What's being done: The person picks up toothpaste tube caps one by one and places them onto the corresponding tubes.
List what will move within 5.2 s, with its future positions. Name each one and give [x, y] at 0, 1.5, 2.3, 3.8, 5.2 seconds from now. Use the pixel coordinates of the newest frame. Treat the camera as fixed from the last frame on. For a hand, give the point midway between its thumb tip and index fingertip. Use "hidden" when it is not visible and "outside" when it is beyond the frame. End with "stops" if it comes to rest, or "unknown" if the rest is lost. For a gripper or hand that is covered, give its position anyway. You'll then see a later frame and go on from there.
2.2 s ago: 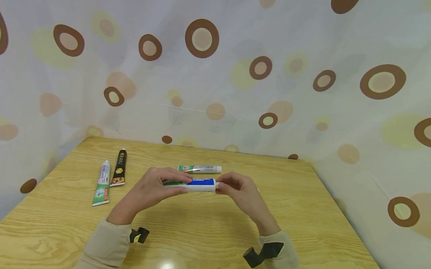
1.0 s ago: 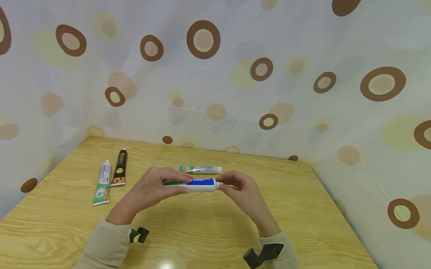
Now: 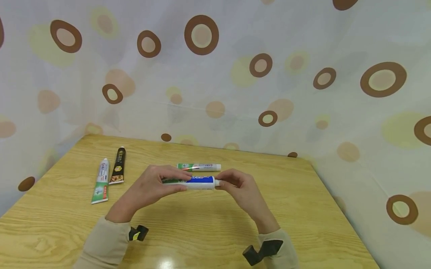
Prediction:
blue and green toothpaste tube: [190, 182] [190, 182] [192, 182] [196, 178] [198, 177]

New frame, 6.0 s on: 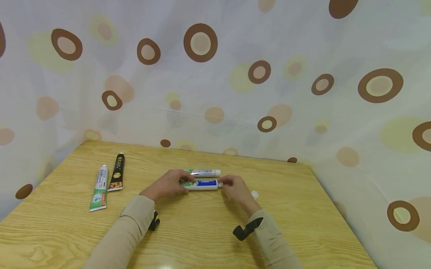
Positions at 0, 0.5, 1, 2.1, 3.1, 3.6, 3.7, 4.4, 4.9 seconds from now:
white and green toothpaste tube: [100, 189] [100, 189] [100, 189] [100, 189] [99, 185] [97, 182] [98, 182] [98, 173] [100, 169]
left hand: [198, 185] [195, 183] [180, 172] [128, 167] [113, 179] [112, 178] [111, 178] [111, 166] [115, 163]
right hand: [225, 182] [230, 179] [250, 175] [259, 189] [257, 191] stops

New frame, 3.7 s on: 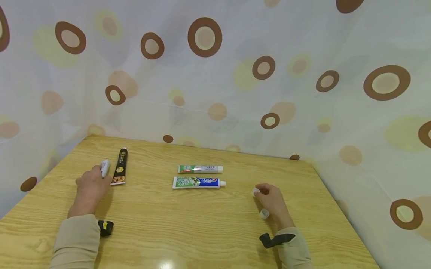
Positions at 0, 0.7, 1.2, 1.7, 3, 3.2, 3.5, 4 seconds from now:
white and green toothpaste tube: [103, 173] [104, 164] [106, 160] [123, 158] [167, 165] [174, 167] [183, 172] [190, 176]
wide white toothpaste cap: [256, 192] [256, 192] [256, 192] [258, 188] [229, 176] [223, 175] [217, 174] [216, 178]
left hand: [114, 172] [114, 161] [118, 157] [134, 156] [172, 167] [178, 168] [185, 173] [191, 176]
right hand: [259, 187] [258, 188] [258, 189] [260, 184] [232, 174] [227, 172] [222, 172] [221, 175]

